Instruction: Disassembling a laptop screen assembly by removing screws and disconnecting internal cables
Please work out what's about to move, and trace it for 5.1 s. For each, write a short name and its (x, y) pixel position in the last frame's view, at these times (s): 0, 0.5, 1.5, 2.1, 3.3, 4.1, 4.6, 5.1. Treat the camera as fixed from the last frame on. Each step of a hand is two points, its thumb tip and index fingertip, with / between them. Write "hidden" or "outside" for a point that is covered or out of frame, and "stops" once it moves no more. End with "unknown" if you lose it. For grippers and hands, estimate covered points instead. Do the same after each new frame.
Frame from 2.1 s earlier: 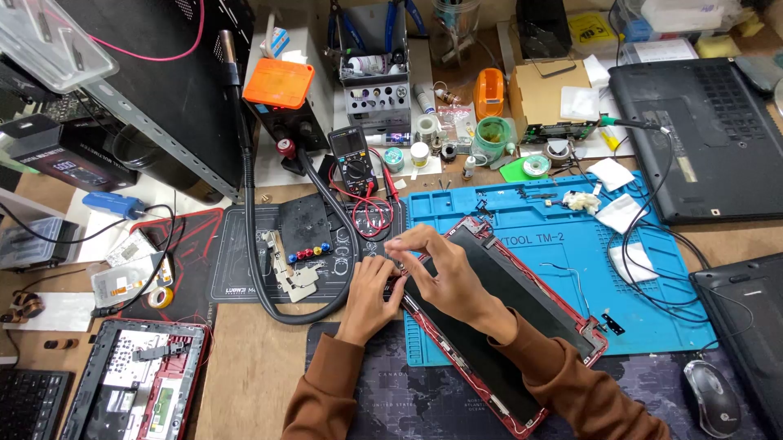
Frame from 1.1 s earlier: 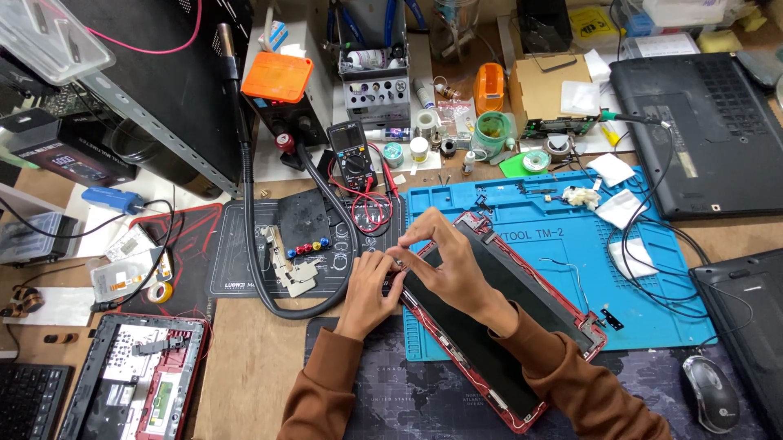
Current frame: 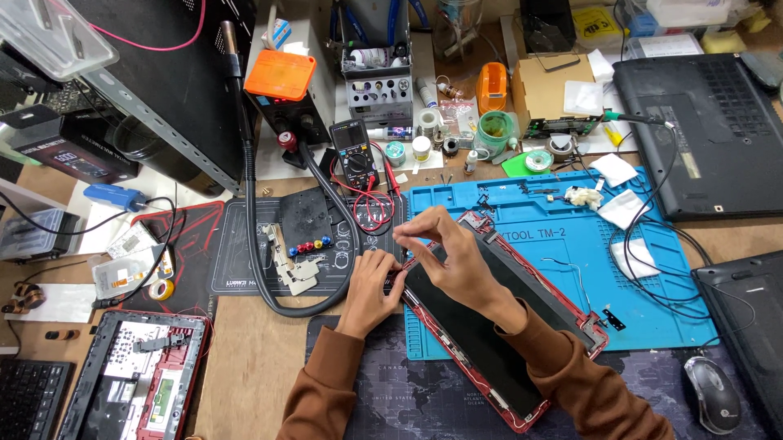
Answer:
black and blue precision screwdriver: (404, 249) (402, 249) (397, 254) (404, 250) (436, 234) (489, 218) (547, 206) (651, 184)
left hand: (406, 273)/(399, 273) (406, 274)/(399, 273) (406, 274)/(397, 275) (405, 273)/(398, 273) (393, 264)/(393, 261) (405, 249)/(404, 235) (440, 234)/(443, 230) (480, 192)/(478, 191)
right hand: (404, 243)/(405, 233) (402, 244)/(399, 234) (397, 250)/(397, 233) (400, 249)/(398, 223) (438, 236)/(460, 207) (505, 213)/(552, 185) (565, 203)/(624, 182) (674, 179)/(756, 172)

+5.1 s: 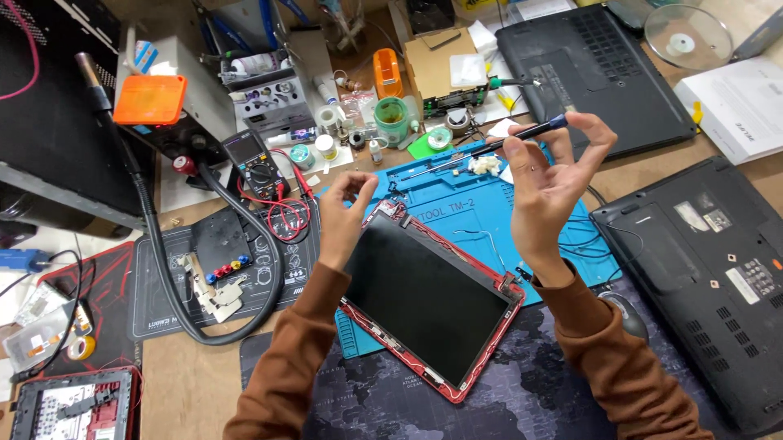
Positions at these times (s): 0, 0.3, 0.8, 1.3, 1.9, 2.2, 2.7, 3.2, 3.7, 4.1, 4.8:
red-framed laptop screen assembly: (426, 299) (426, 299) (426, 299) (426, 299) (426, 299) (426, 299) (412, 294) (390, 286) (382, 283) (380, 274) (391, 279)
black and blue precision screwdriver: (499, 144) (517, 144) (531, 142) (520, 146) (490, 172) (477, 169) (484, 223) (498, 215) (493, 225) (484, 243) (493, 226)
left hand: (377, 181)/(376, 179) (395, 170)/(392, 168) (400, 176)/(397, 173) (396, 168)/(399, 169) (394, 190)/(394, 183) (397, 187)/(396, 178) (365, 184)/(369, 180) (332, 205)/(316, 189) (309, 224)/(289, 187) (295, 225)/(284, 203) (285, 247)/(293, 235)
right hand: (517, 136)/(577, 117) (534, 137)/(601, 116) (551, 134)/(614, 113) (535, 139)/(597, 113) (494, 157)/(498, 130) (477, 176)/(459, 161) (460, 240)/(469, 230) (472, 237)/(478, 214) (470, 249)/(470, 231) (465, 262)/(470, 268) (474, 241)/(480, 244)

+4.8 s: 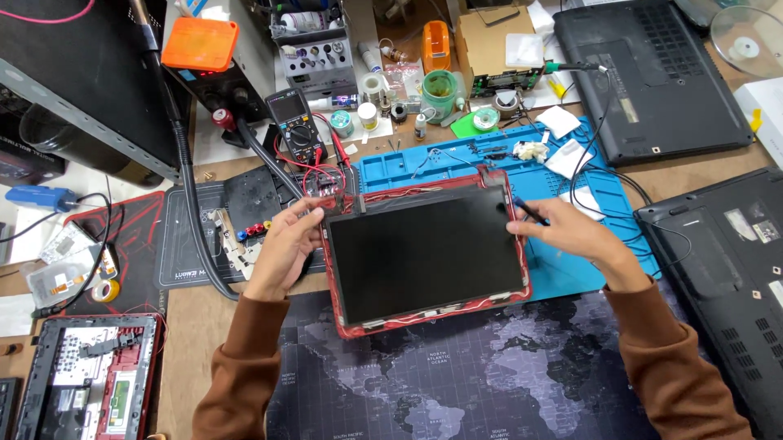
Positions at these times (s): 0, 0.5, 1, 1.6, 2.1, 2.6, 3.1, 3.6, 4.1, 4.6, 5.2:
red-framed laptop screen assembly: (425, 255) (451, 269) (442, 280) (449, 281) stops
black and blue precision screwdriver: (533, 214) (525, 180) (499, 185) (533, 150) (542, 154) (493, 150) (483, 152) (478, 147) (469, 142) stops
left hand: (322, 211)/(330, 201) (355, 285)/(346, 288) (358, 298)/(331, 311) (392, 250)/(373, 242) (439, 213)/(436, 211) (467, 171)/(481, 161) (464, 171)/(478, 159) (469, 157)/(479, 154) (474, 160)/(465, 160) (475, 160)/(470, 155) (475, 162)/(459, 164)
right hand: (512, 227)/(517, 230) (503, 197)/(508, 199) (476, 201)/(484, 203) (516, 151)/(513, 127) (540, 145)/(580, 102) (489, 145)/(518, 115) (480, 146)/(502, 118) (464, 141)/(489, 121) (466, 142)/(469, 130) (470, 140)/(475, 127) (461, 151)/(475, 134)

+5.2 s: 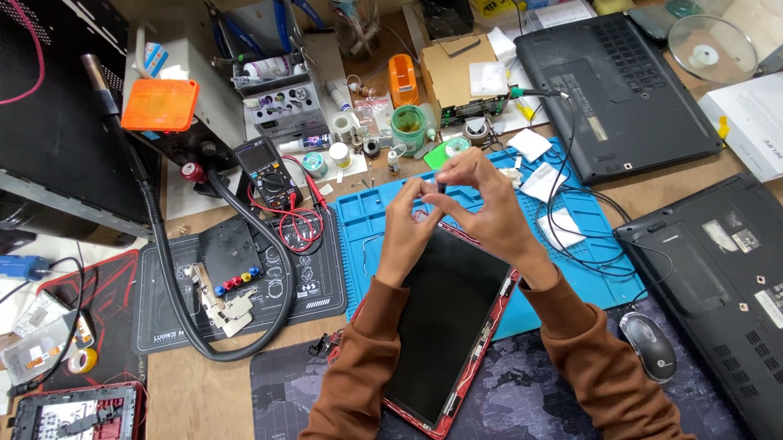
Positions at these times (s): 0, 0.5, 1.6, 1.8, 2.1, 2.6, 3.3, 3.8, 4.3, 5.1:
black and blue precision screwdriver: (440, 188) (442, 186) (438, 191) (440, 183) (458, 173) (478, 170) (514, 155) (546, 143) (554, 139) (552, 139)
left hand: (449, 199)/(433, 203) (450, 204)/(441, 198) (451, 211)/(433, 202) (447, 210)/(434, 188) (413, 195)/(412, 183) (403, 216)/(399, 201) (404, 198)/(400, 202) (401, 171)/(416, 174) (394, 181)/(407, 176) (398, 185)/(410, 183)
right hand: (431, 196)/(442, 179) (434, 191)/(446, 175) (431, 193)/(438, 179) (438, 184)/(445, 157) (463, 157)/(474, 128) (512, 147)/(552, 131) (550, 135)/(590, 126) (587, 125)/(631, 114) (594, 122)/(641, 112) (592, 121)/(638, 112)

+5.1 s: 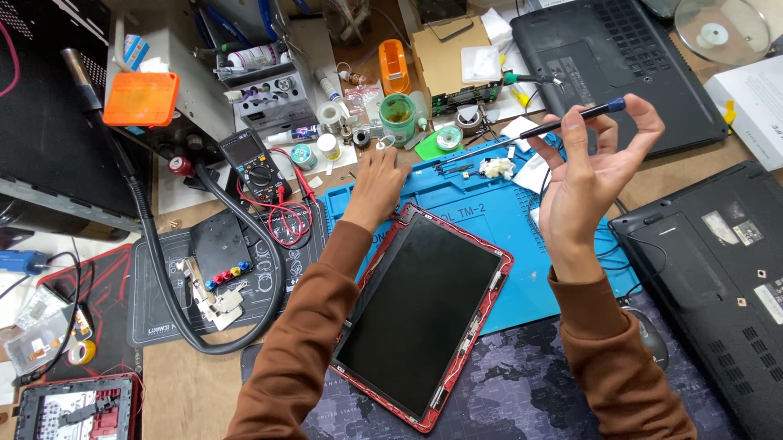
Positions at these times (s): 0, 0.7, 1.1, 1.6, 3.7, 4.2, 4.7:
left hand: (387, 177)/(400, 175) (388, 177)/(402, 169) (394, 180)/(406, 172) (392, 178)/(408, 171) (345, 254)/(349, 248) (365, 272)/(371, 252) (371, 266)/(379, 242)

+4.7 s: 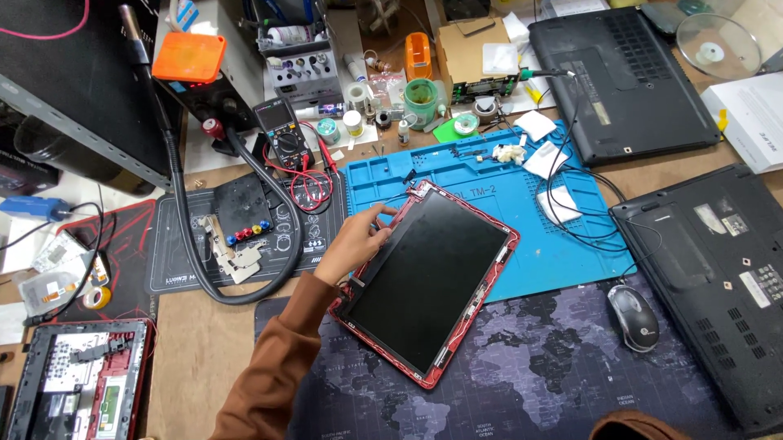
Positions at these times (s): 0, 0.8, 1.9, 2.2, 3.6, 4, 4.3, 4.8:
black and blue precision screwdriver: hidden (323, 296) (301, 307) (298, 303) (296, 311) stops
left hand: (389, 235)/(398, 214) (324, 322)/(330, 314) (333, 318)/(332, 308) stops

